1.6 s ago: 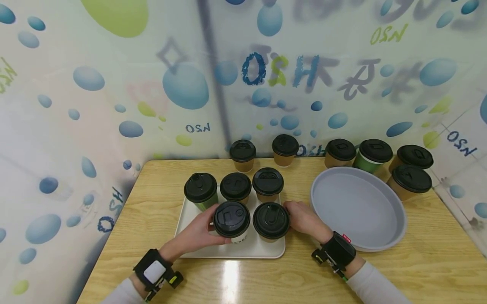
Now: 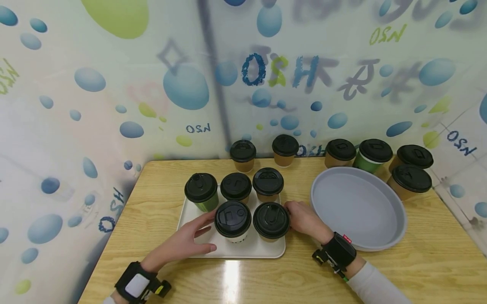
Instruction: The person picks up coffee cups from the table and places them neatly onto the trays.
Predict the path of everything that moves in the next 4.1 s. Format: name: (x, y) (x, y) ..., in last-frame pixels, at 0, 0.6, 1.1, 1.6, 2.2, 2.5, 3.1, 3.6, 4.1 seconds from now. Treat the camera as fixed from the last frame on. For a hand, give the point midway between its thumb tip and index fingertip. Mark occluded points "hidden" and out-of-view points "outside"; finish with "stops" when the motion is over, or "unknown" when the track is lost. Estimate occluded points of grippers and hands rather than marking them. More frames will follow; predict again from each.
brown coffee cup with black lid: (243, 155) (243, 155) (243, 155) (243, 155) (243, 155) (242, 156) (240, 155) (241, 147) (249, 146)
left hand: (214, 227) (174, 220) (172, 205) (181, 204) stops
right hand: (279, 218) (278, 217) (289, 200) (270, 158) (235, 147) (227, 153) (228, 158) (230, 151) (241, 149)

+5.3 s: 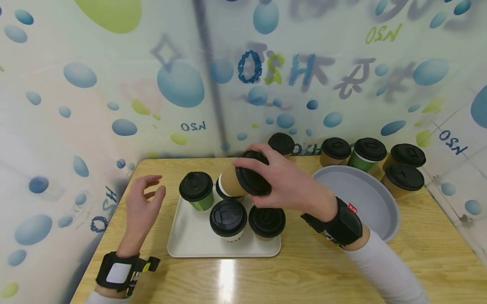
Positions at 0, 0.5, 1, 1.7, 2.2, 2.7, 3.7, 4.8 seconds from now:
brown coffee cup with black lid: (243, 177) (199, 196) (179, 234) (181, 235) (181, 231) stops
left hand: (157, 182) (170, 205) unknown
right hand: (237, 180) (190, 204) (168, 242) (173, 229) (173, 225) (173, 237) (266, 173) (275, 222)

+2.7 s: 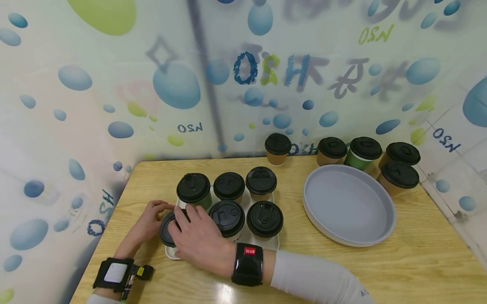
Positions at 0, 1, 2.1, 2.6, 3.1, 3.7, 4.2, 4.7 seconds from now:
white coffee cup with black lid: (228, 220) (228, 220) (228, 220) (202, 206) (189, 202) stops
brown coffee cup with black lid: (177, 232) (180, 229) (180, 229) (158, 215) (149, 211) stops
white rectangular tray: (224, 225) (224, 225) (222, 223) (200, 210) (197, 209) (192, 206) stops
right hand: (171, 238) (263, 173) (273, 221) (248, 210) (242, 199) (287, 180) (301, 152) (283, 141)

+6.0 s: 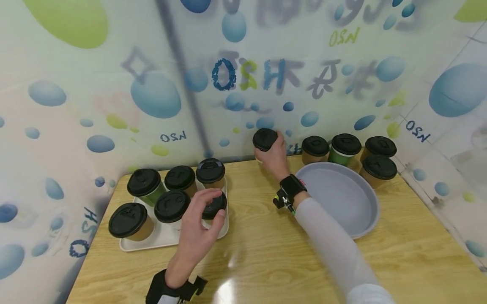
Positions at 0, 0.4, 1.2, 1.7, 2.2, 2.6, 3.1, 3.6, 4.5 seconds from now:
brown coffee cup with black lid: (265, 144) (279, 139) (309, 161) (310, 175) stops
left hand: (219, 202) (223, 204) (233, 209) (246, 213) (269, 226) (293, 233) (298, 229) stops
right hand: (263, 139) (278, 132) (307, 155) (309, 169) (306, 171) (315, 168) (382, 153) (383, 160) (381, 162)

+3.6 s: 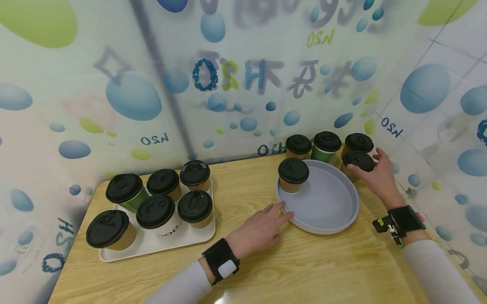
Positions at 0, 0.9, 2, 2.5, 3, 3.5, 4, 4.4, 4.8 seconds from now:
brown coffee cup with black lid: (356, 166) (359, 165) (340, 159) (326, 164) (322, 167) stops
right hand: (361, 156) (359, 158) (340, 154) (325, 158) (320, 163) (319, 163) (320, 163) (341, 170) (347, 179)

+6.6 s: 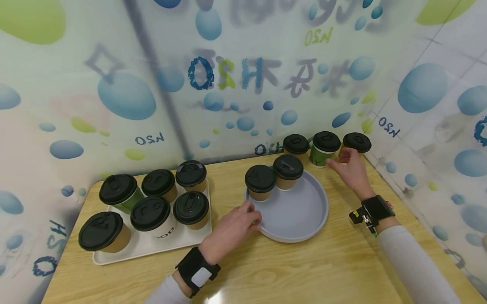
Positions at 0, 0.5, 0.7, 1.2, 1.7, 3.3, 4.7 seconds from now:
green coffee cup with black lid: (324, 149) (324, 149) (325, 149) (327, 150) (340, 150) (316, 181) (314, 179)
right hand: (331, 155) (327, 147) (326, 147) (329, 148) (341, 149) (316, 181) (362, 156)

